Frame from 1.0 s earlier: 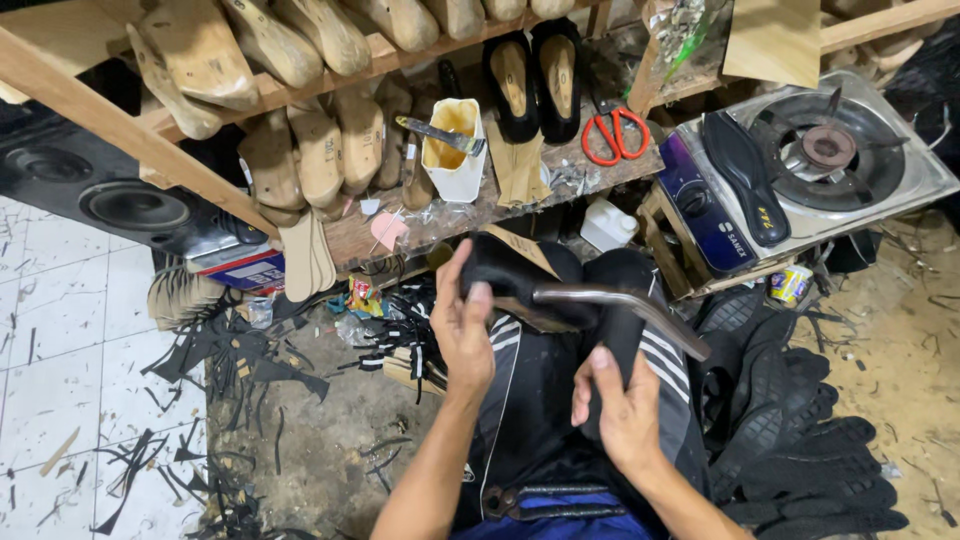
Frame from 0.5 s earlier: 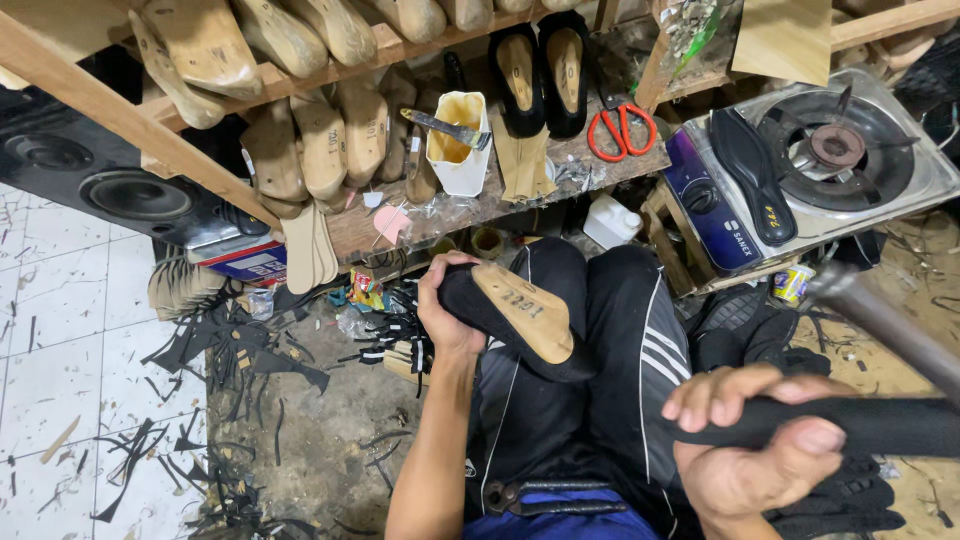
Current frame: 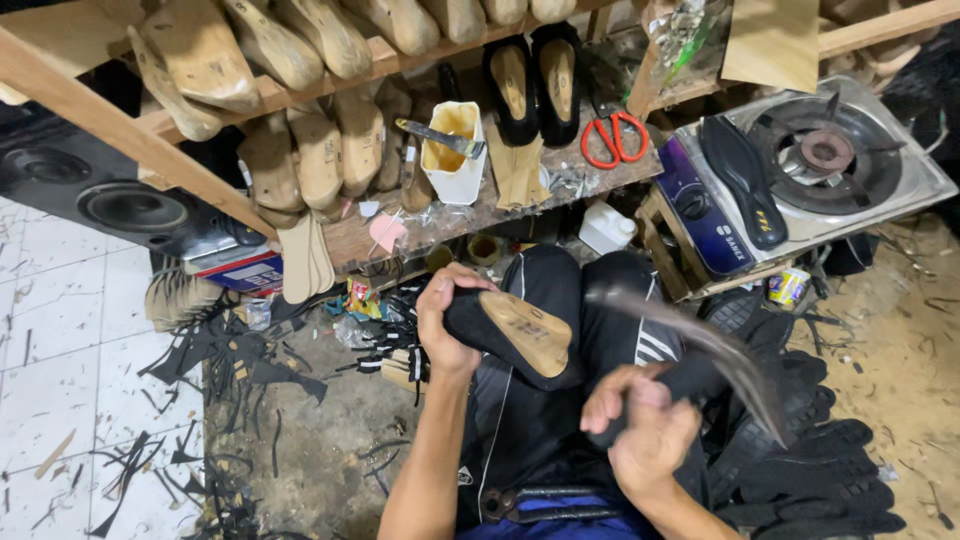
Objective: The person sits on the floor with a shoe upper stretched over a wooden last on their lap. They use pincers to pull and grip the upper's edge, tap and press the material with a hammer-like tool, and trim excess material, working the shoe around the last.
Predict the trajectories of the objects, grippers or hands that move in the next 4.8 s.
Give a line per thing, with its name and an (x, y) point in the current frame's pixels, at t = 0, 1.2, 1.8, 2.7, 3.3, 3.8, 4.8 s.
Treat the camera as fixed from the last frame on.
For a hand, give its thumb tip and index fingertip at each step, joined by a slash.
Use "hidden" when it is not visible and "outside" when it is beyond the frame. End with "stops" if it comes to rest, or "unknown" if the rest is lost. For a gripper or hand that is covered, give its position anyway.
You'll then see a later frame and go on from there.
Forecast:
black shoe on wooden last: (514, 333) (609, 357) (577, 351) (628, 379) (640, 390) (596, 317) (486, 279)
metal hammer with black handle: (690, 381) (711, 495) stops
dark metal pincers: (537, 504) (537, 504) (537, 504) (537, 504) (537, 504) (537, 504) (529, 460)
left hand: (444, 289)/(471, 290) (522, 319)/(560, 307) (516, 241)/(607, 269) (618, 335)/(620, 305) (627, 325)/(624, 284) (633, 385)/(548, 300) (522, 328)/(447, 261)
right hand: (618, 380)/(616, 370) (597, 435)/(639, 366) (562, 438)/(627, 361) (656, 404)/(599, 403) (655, 417)/(594, 424) (598, 414)/(636, 346) (542, 473)/(543, 478)

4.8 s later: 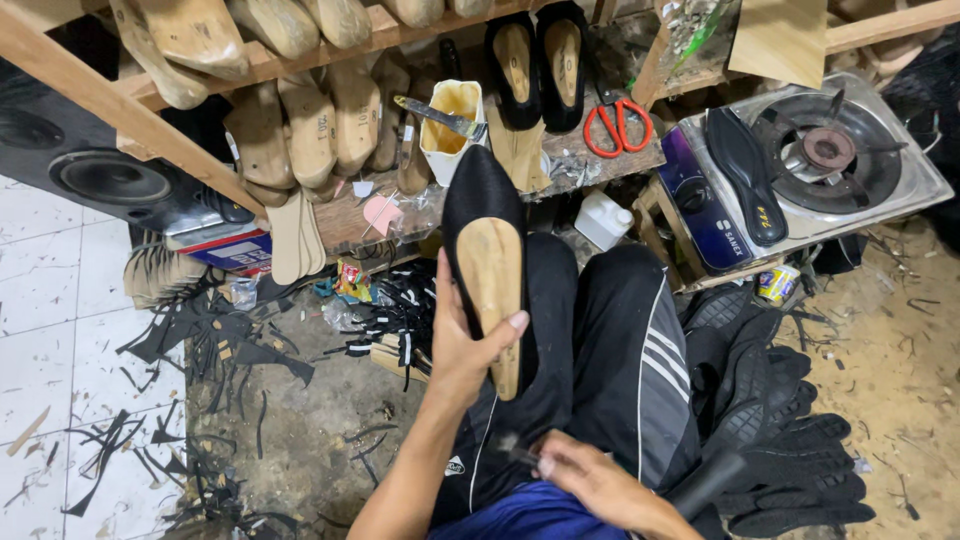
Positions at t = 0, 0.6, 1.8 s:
black shoe on wooden last: (487, 267) (537, 325) (546, 424)
dark metal pincers: (528, 455) (611, 120) (613, 138)
left hand: (523, 320)/(446, 247) (563, 363)/(497, 308) (511, 375)/(501, 329)
right hand: (537, 465)/(537, 470) (609, 161)/(626, 125) outside/(572, 409)

